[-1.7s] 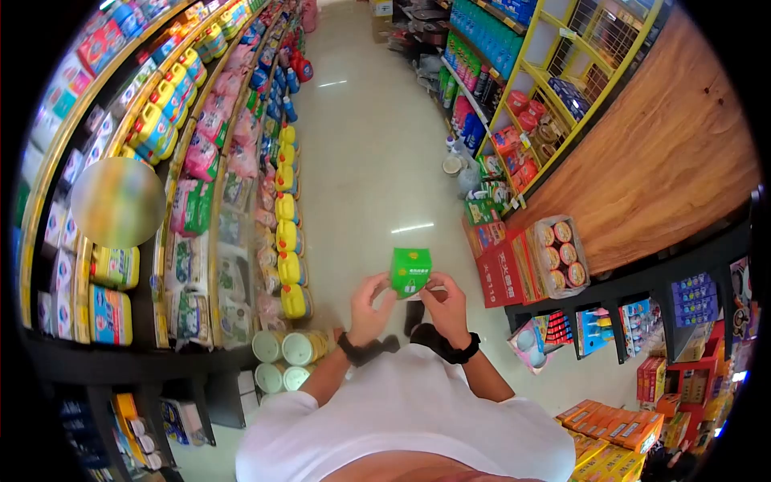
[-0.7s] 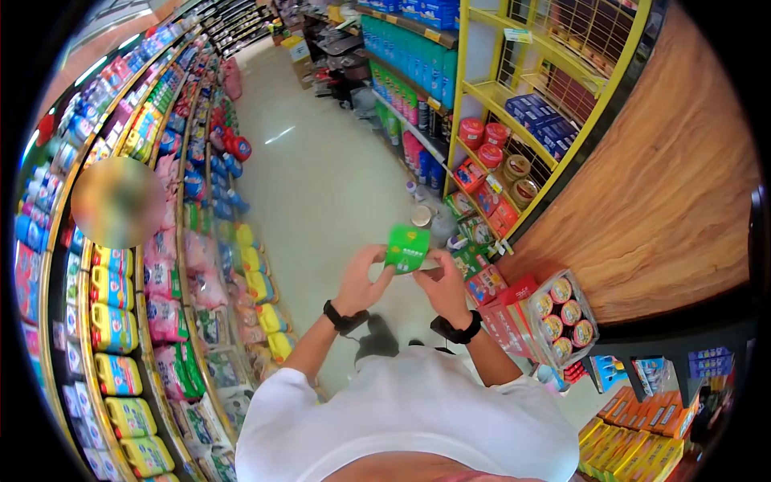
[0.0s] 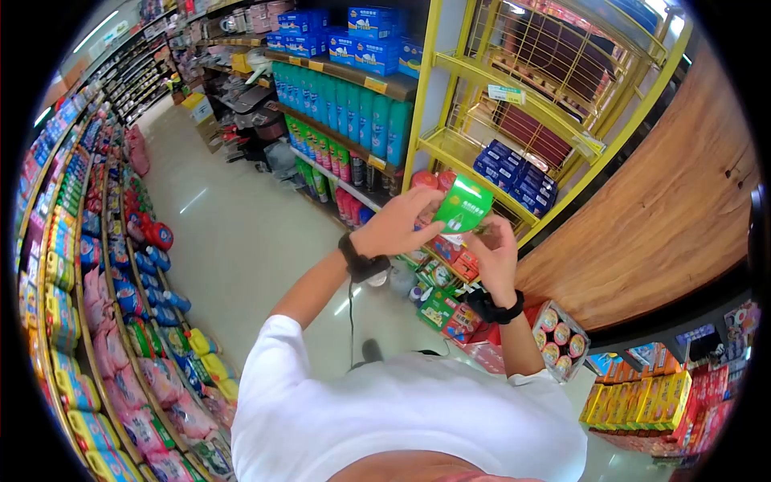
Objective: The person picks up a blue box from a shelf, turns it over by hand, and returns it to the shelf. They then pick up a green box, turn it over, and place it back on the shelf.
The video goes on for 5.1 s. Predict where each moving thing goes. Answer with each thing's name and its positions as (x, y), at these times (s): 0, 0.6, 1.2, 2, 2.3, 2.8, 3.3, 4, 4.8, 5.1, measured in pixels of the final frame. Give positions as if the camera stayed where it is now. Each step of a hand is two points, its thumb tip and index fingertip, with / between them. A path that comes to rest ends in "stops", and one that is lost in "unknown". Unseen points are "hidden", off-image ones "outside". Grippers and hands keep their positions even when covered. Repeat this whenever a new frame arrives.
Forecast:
small green box: (463, 206) (453, 120) (485, 34) (483, 37) (484, 39) (478, 43) (482, 44) (475, 45) stops
left hand: (441, 228)/(444, 202) (424, 126)/(431, 109) (470, 29)/(468, 26) (490, 22)/(482, 32) (486, 23)/(486, 33) (474, 37)/(473, 40) (476, 41)/(474, 43) (501, 70)/(510, 68) (624, 435)/(647, 419) outside
right hand: (467, 235)/(478, 220) (455, 140)/(467, 126) (492, 44)/(504, 40) (489, 13)/(489, 33) (491, 15)/(488, 35) (485, 18)/(484, 33) (493, 17)/(490, 31) (492, 47)/(496, 59) (605, 435)/(636, 431) outside

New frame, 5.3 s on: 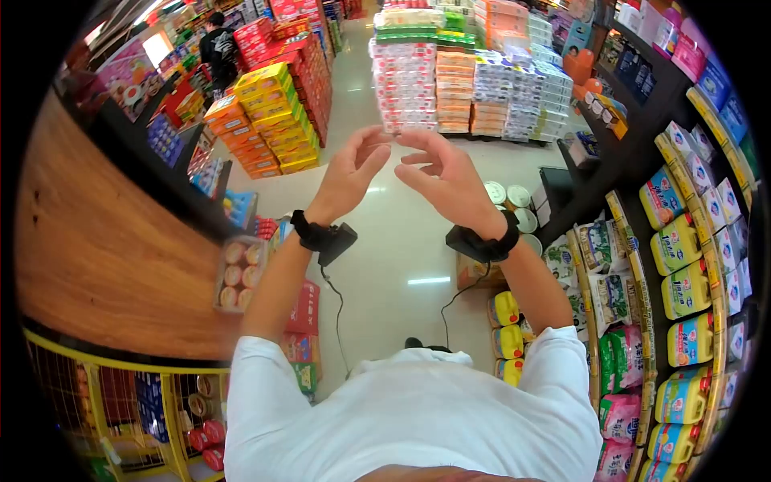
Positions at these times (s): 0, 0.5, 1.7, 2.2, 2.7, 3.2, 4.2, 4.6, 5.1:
left hand: (385, 151)/(382, 130) (409, 129)/(400, 107) (389, 81)/(386, 75) (400, 70)/(396, 68) (394, 68)/(392, 67) (381, 50)/(379, 50) (378, 38)/(374, 39) (378, 38)/(374, 43) (368, 42)/(368, 44)
right hand: (400, 171)/(403, 136) (434, 129)/(436, 113) (404, 73)/(405, 70) (418, 69)/(419, 67) (411, 63)/(412, 64) (395, 47)/(397, 47) (383, 36)/(387, 37) (382, 39)/(386, 40) (375, 38)/(380, 38)

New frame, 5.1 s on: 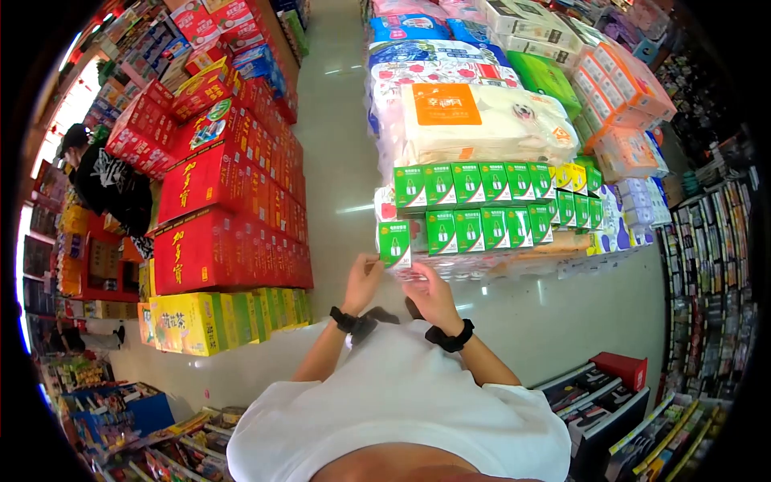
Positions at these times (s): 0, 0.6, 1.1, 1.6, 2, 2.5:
small green box: (394, 243) (400, 292) (471, 375) (496, 473) outside outside
left hand: (381, 263)/(379, 259) (372, 305)/(373, 295) (445, 385)/(463, 367) (480, 473)/(499, 471) outside outside
right hand: (405, 286)/(415, 264) (396, 323)/(403, 315) (465, 409)/(467, 406) outside outside outside

